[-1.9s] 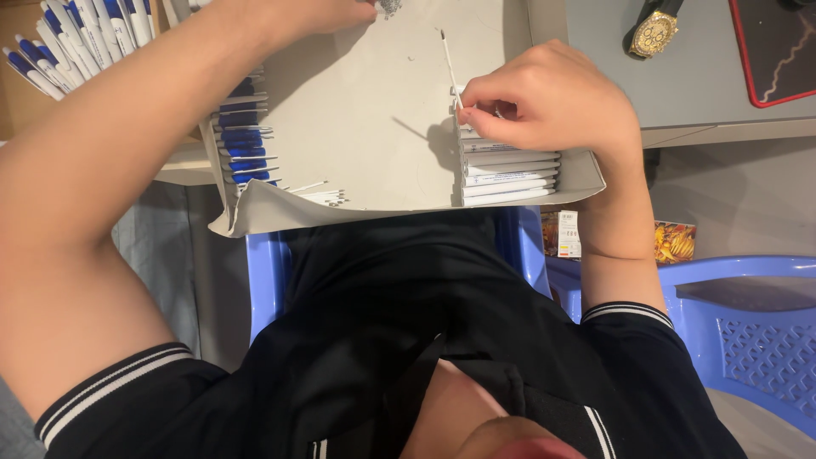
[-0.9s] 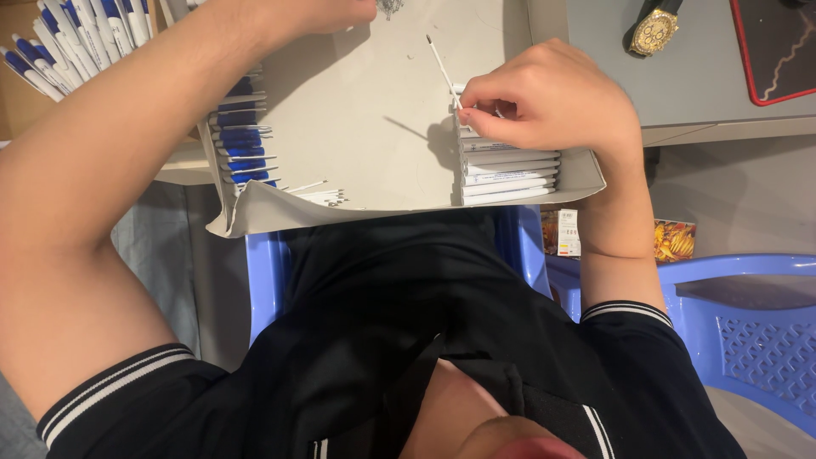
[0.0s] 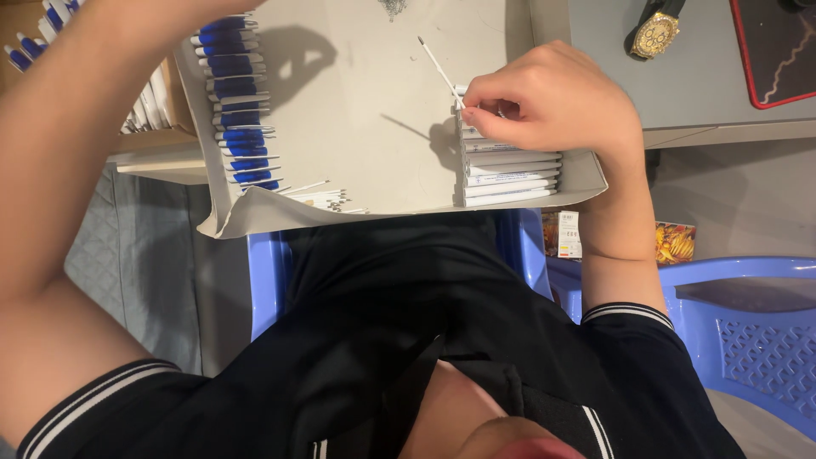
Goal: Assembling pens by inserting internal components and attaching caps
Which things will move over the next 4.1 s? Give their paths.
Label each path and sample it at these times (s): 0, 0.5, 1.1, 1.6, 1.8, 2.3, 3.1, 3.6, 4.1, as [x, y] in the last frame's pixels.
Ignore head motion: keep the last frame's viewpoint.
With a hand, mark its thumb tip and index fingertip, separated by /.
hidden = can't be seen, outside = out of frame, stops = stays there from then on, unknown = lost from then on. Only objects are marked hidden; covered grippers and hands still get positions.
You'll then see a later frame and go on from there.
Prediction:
thin white ink refill: [445, 79] [445, 74] [452, 48] [467, 45] [461, 63] hidden hidden hidden hidden
small metal spring: hidden hidden [409, 73] [434, 111] [456, 115] [456, 113] [457, 110] [455, 94] [455, 105]
right hand: [476, 104]/[494, 121] [479, 102]/[490, 118] [477, 80]/[478, 96] [487, 85]/[471, 105] [463, 106]/[477, 113] [476, 104]/[469, 114] [462, 116]/[466, 117] [466, 105]/[464, 114] [462, 112]/[468, 113]

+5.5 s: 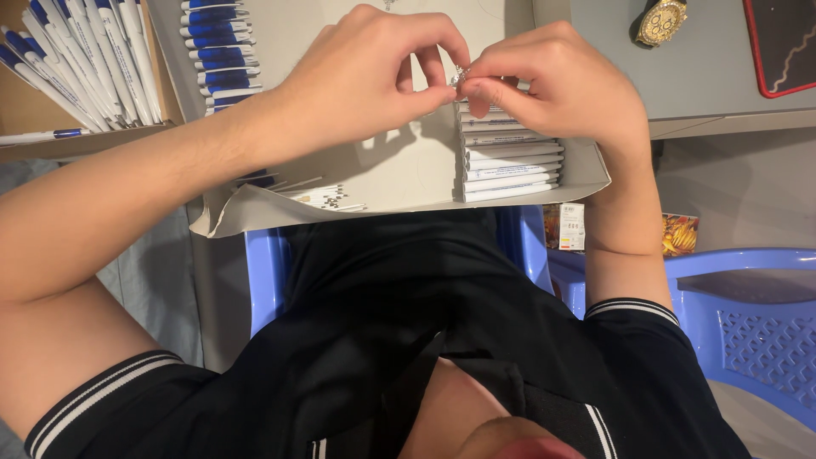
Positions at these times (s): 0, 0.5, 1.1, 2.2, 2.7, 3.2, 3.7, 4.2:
thin white ink refill: hidden hidden [474, 48] [504, 56] [481, 47] [458, 39] [436, 30] [437, 43]
small metal spring: [460, 80] [459, 75] [469, 71] [459, 66] [453, 79] [443, 71] [350, 15] [361, 28]
left hand: [444, 87]/[456, 77] [447, 85]/[444, 87] [463, 84]/[461, 106] [443, 85]/[431, 55] [437, 92]/[426, 68] [435, 68]/[421, 67] [318, 17]/[307, 22] [335, 26]/[326, 29]
right hand: [467, 84]/[475, 111] [460, 77]/[471, 88] [464, 75]/[481, 74] [480, 66]/[478, 81] [470, 73]/[476, 86] [480, 63]/[467, 84] [498, 46]/[455, 38] [493, 53]/[453, 48]

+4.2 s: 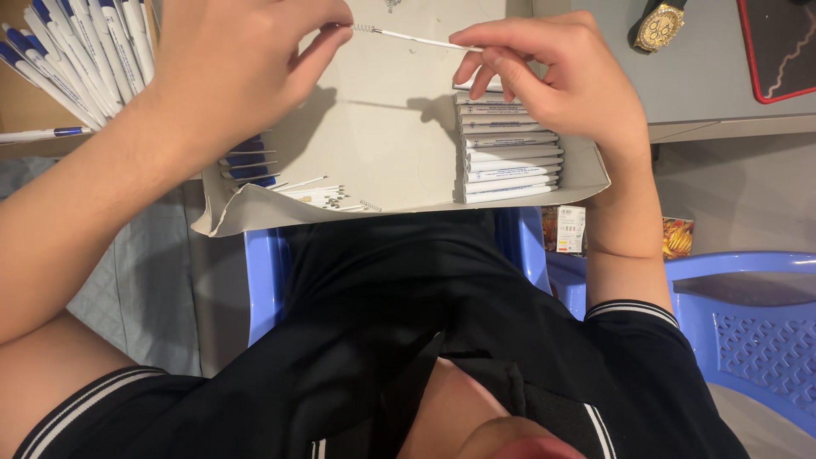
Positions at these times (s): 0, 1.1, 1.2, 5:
thin white ink refill: [440, 43] [454, 81] [452, 87] hidden
small metal spring: [365, 28] [436, 81] [436, 87] hidden
left hand: [339, 26]/[330, 29] [432, 84]/[419, 82] [434, 90]/[422, 87] unknown
right hand: [495, 54]/[456, 49] [473, 92]/[466, 102] [476, 93]/[470, 106] [494, 154]/[484, 147]

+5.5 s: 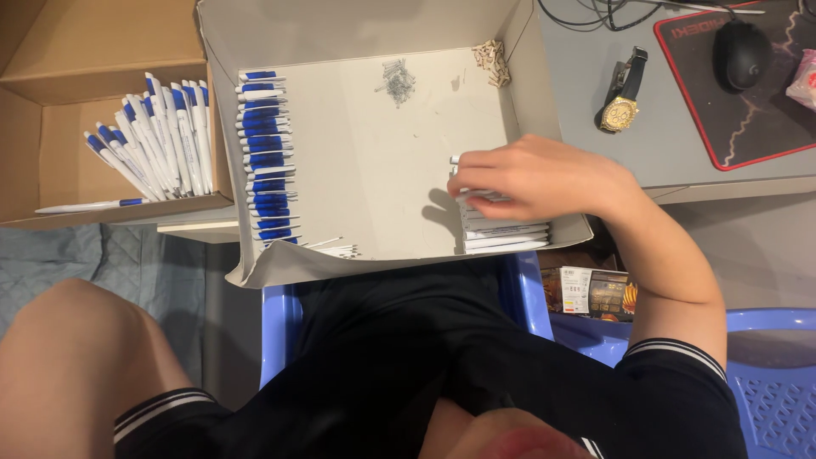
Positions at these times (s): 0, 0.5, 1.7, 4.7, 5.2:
white pen barrel: [456, 159] [477, 165] [471, 156] [393, 158] [389, 158]
right hand: [475, 202]/[463, 197] [464, 167]/[445, 162] [465, 164]/[454, 149] unknown

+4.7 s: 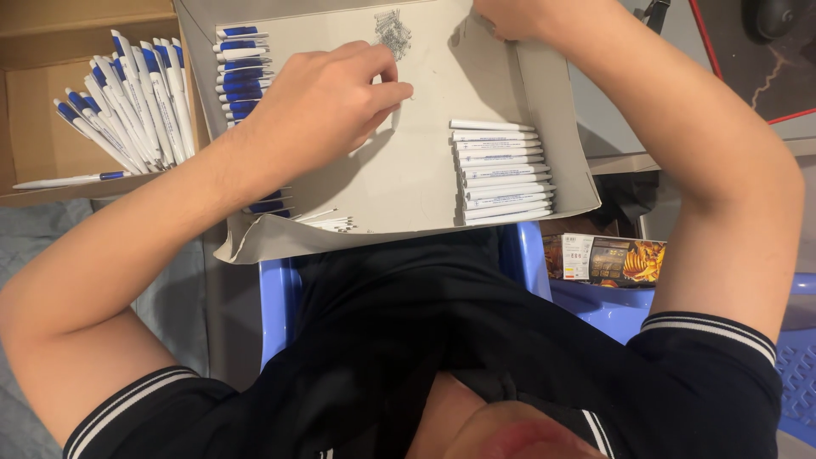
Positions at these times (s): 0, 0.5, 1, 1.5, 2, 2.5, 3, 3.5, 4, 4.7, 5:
white pen barrel: [386, 121] [385, 122] [385, 120] [395, 121] [418, 109] [444, 94] [435, 82] [438, 87] [436, 100] [449, 72] [444, 84]
small beige clicker piece: hidden hidden [454, 33] [430, 103] [431, 107] [421, 92] [410, 75] [397, 55] [402, 65] [391, 24] [409, 36]
left hand: [379, 95]/[386, 99] [389, 99]/[399, 95] [400, 99]/[398, 100] [413, 103]/[401, 88] [424, 114]/[419, 113] [441, 93]/[433, 99] [429, 63]/[430, 52] [397, 59]/[390, 56] [405, 69]/[398, 71] [386, 25]/[392, 26] [412, 37]/[417, 36]

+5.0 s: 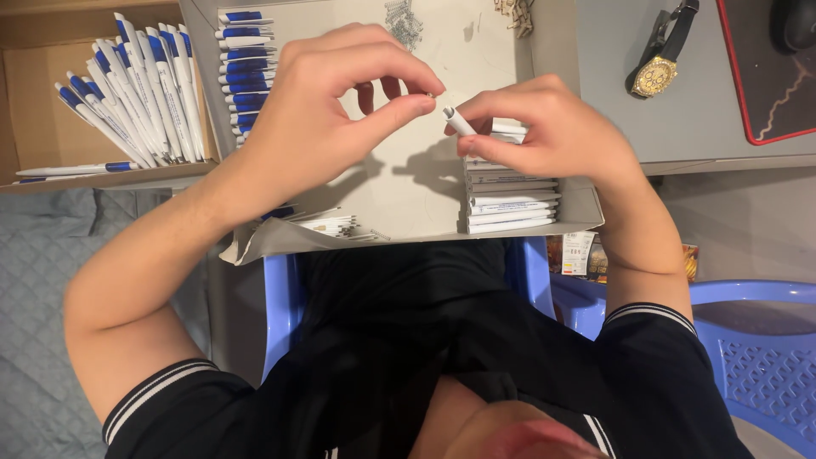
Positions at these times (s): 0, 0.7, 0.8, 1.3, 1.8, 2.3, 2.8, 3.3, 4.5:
white pen barrel: [463, 126] [463, 127] [464, 127] [463, 129] [462, 133] [457, 139] [454, 150] [453, 151] [453, 139]
small beige clicker piece: [432, 96] [449, 112] [448, 113] [446, 117] [437, 123] [429, 130] [424, 144] [423, 147] [423, 132]
left hand: [436, 96]/[441, 98] [446, 106]/[448, 112] [447, 110]/[446, 115] [442, 117]/[444, 118] [422, 118]/[428, 93] [290, 111]/[290, 104] [212, 60]/[244, 48] [213, 59]/[235, 64] [369, 121]/[389, 103]
right hand: [462, 144]/[457, 135] [462, 147]/[457, 134] [463, 145]/[455, 133] [463, 146]/[453, 135] [462, 150]/[456, 138] [459, 151]/[452, 145] [459, 158]/[450, 153] [460, 159]/[449, 152] [460, 152]/[452, 144]

